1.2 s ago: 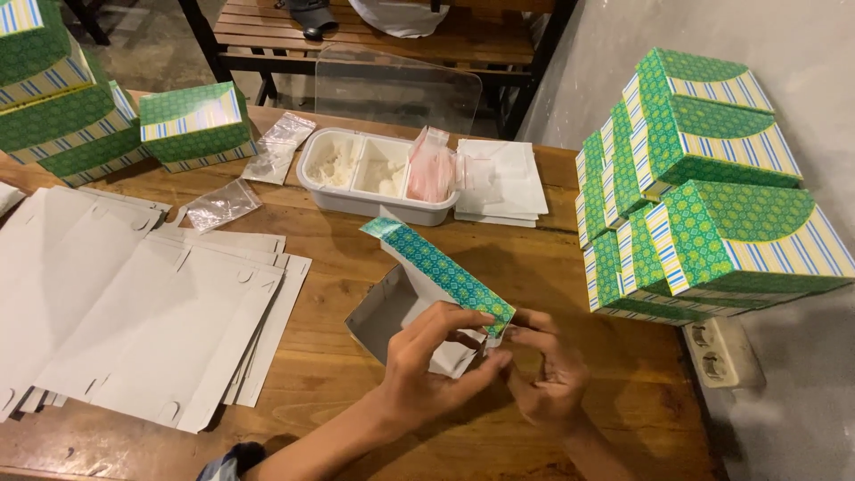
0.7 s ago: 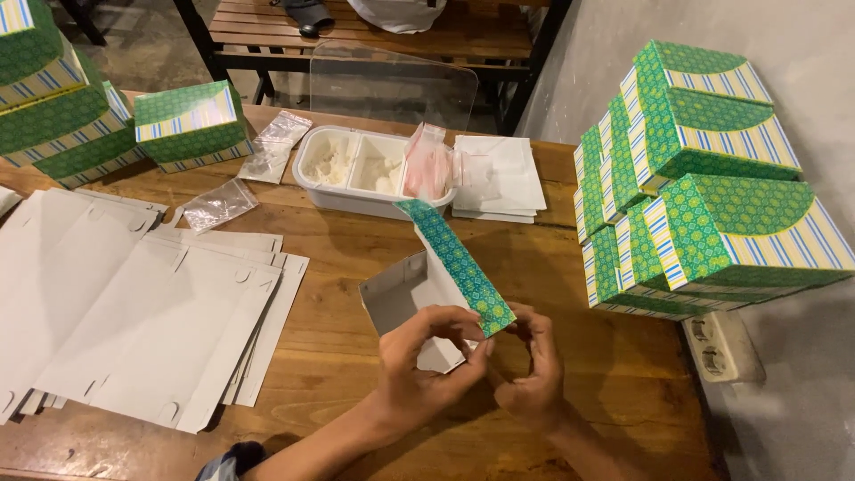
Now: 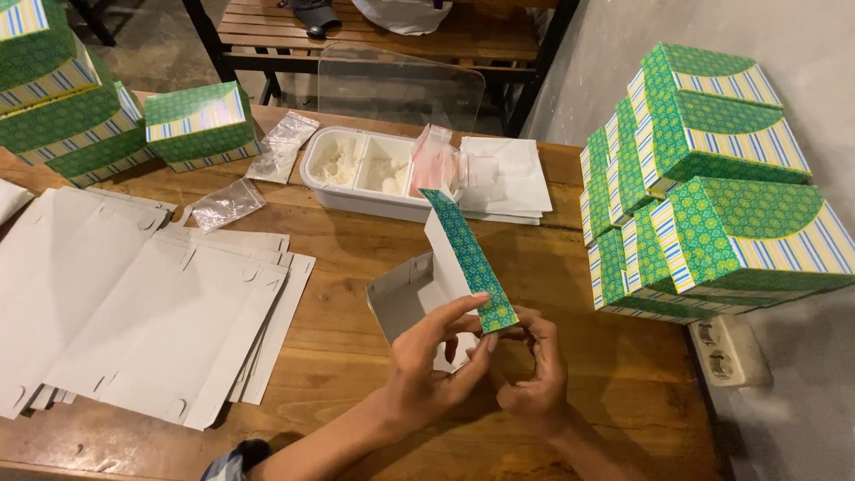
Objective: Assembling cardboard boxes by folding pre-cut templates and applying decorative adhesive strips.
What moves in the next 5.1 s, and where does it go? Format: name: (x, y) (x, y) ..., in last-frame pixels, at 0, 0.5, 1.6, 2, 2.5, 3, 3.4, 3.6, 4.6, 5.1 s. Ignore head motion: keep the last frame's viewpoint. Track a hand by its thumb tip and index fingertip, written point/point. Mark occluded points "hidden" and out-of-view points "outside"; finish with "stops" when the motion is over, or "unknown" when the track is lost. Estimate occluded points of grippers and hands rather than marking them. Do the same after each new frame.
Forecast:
green patterned cardboard box with hinged lid: (440, 281) (470, 293) (514, 323) (534, 319) (538, 320) (536, 324) (531, 324) (533, 323) (479, 297) (453, 305)
left hand: (492, 340)/(482, 301) (418, 263)/(380, 210) (471, 322)/(460, 311) (492, 344)/(477, 333) (486, 341)/(479, 335) (496, 347)/(490, 341) (500, 351)/(493, 340) (500, 353)/(495, 342) (418, 255)/(417, 247) (399, 240)/(391, 239)
right hand: (484, 357)/(512, 316) (527, 312)/(528, 292) (535, 361)/(521, 341) (531, 371)/(529, 354) (531, 342)/(537, 345) (514, 353)/(520, 347) (516, 354)/(522, 348) (514, 355)/(522, 349) (567, 326)/(586, 301) (507, 321)/(520, 280)

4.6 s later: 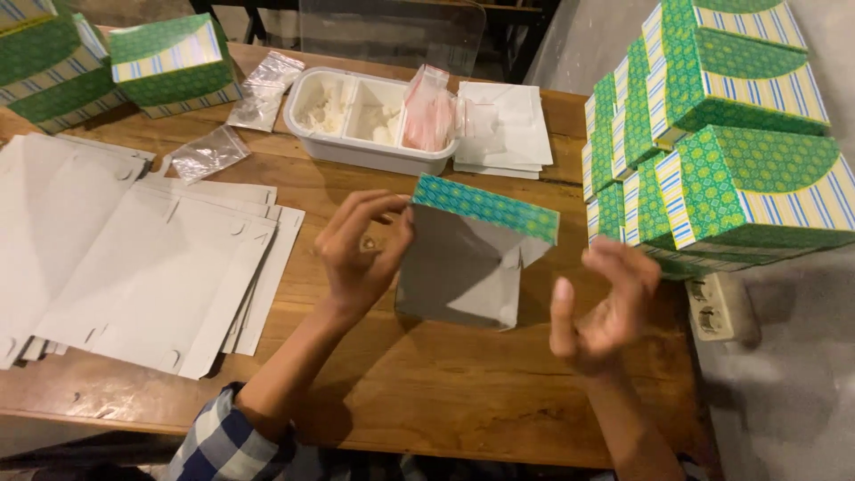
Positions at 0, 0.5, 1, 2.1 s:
green patterned cardboard box with hinged lid: (472, 254) (445, 263) (439, 269) (576, 345)
left hand: (409, 211)/(408, 202) (390, 195)/(381, 194) (421, 214)/(392, 178) (519, 434)/(540, 313)
right hand: (560, 284)/(582, 258) (501, 279)/(515, 237) (510, 265)/(519, 217) (644, 303)/(621, 282)

